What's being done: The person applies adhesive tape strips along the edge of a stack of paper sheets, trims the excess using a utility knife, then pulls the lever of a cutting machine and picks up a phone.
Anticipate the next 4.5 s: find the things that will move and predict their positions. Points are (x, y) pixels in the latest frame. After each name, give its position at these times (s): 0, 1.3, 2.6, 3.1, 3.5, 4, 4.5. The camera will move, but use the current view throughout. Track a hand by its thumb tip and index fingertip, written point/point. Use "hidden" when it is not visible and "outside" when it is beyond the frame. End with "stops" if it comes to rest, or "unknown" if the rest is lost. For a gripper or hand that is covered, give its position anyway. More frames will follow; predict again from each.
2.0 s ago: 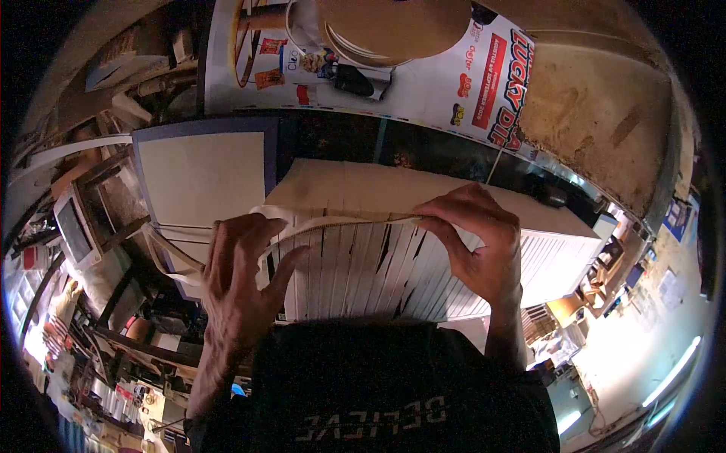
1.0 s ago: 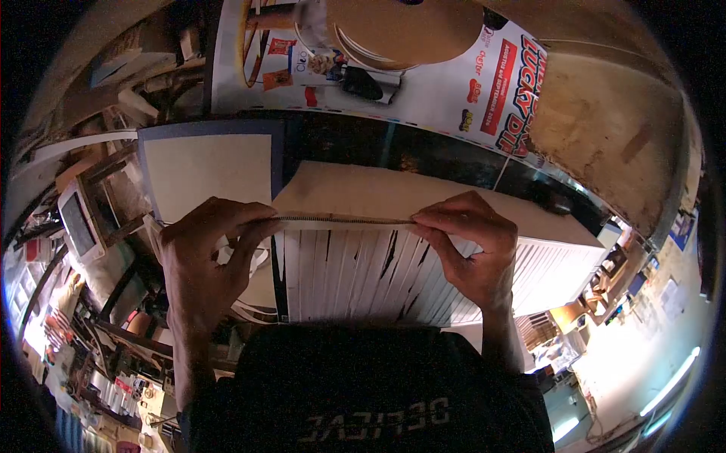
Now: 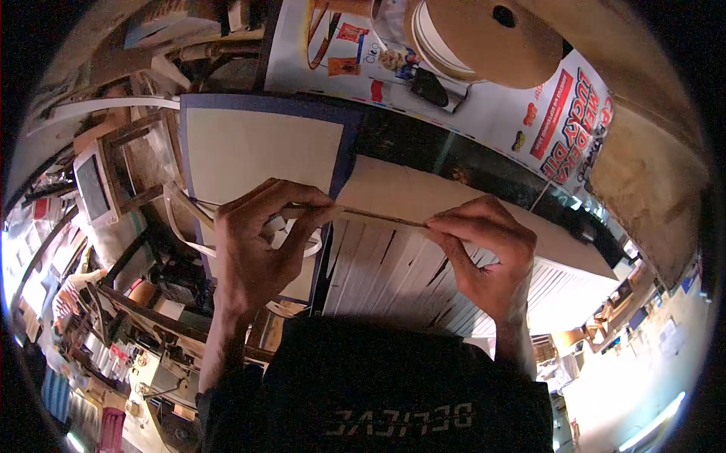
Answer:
long white tape strip: (284, 230) (291, 230) (300, 234) (298, 232) (304, 241) (310, 233) (306, 226)
utility knife: hidden hidden (534, 301) (438, 193) (418, 179) (377, 174) (471, 62)
left hand: (322, 211)/(321, 200) (307, 204)/(313, 194) (315, 212)/(305, 198) (313, 213)/(319, 199) (310, 219)/(307, 204) (307, 212)/(305, 191) (262, 209)/(264, 186)
right hand: (437, 234)/(436, 221) (380, 216)/(372, 204) (522, 325)/(526, 308) (405, 327)/(369, 308) (330, 313)/(315, 278) (275, 307)/(265, 303) (321, 203)/(315, 149)

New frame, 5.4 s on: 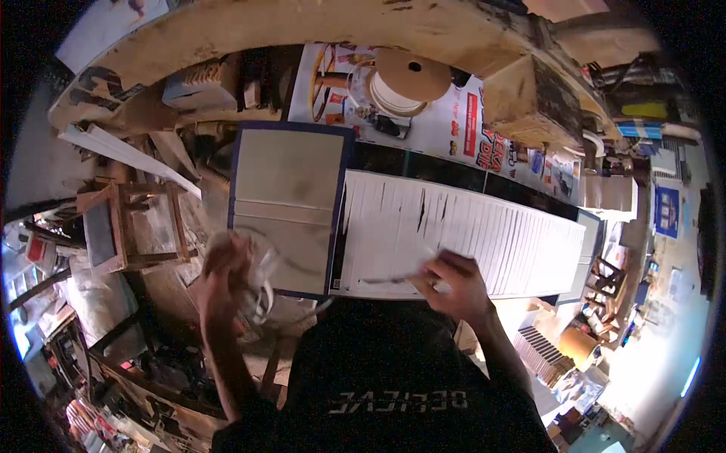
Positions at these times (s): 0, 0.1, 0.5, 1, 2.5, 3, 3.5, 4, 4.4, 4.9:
long white tape strip: (259, 283) (260, 328) (171, 365) (228, 100) (430, 139) stops
utility knife: (406, 279) (448, 325) hidden hidden (506, 147) stops
small flat dark scraper: hidden hidden hidden hidden hidden (634, 182) (476, 212) (434, 187) (302, 185) (419, 179)
left hand: (231, 242)/(237, 244) (224, 273)/(231, 273) (156, 362)/(160, 348) unknown
right hand: (416, 282)/(423, 276) (455, 314)/(458, 308) (482, 398)/(485, 394) (480, 337)/(477, 343) unknown

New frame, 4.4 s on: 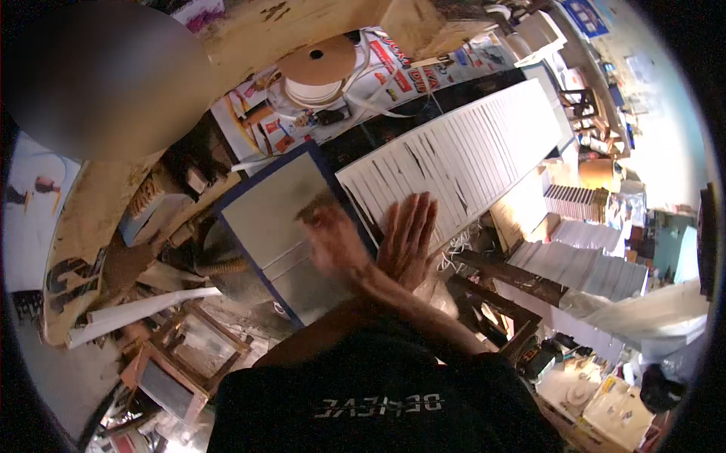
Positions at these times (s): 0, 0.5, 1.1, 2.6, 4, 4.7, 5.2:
small flat dark scraper: (304, 214) (392, 138) (447, 102) (543, 158) (481, 194) (560, 136) (570, 132)
left hand: (443, 257)/(434, 206) (373, 207)/(344, 171) (381, 197)/(356, 167) (477, 177)/(488, 157) (468, 159)/(482, 142) (460, 158)/(462, 144) (463, 159)/(462, 144)
right hand: (317, 223)/(311, 200) (406, 159)/(402, 149) (461, 120)/(451, 99) (544, 164)/(545, 155) (480, 205)/(485, 192) (563, 144)/(566, 136) (574, 140)/(575, 132)

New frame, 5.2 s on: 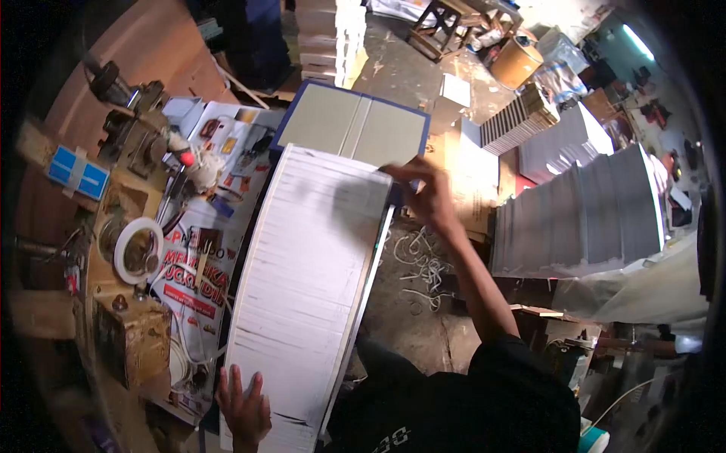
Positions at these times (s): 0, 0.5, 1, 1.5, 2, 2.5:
left hand: (264, 398)/(258, 376) (264, 397)/(254, 376) outside outside outside outside
right hand: (401, 173)/(391, 161) (388, 163)/(374, 151) unknown

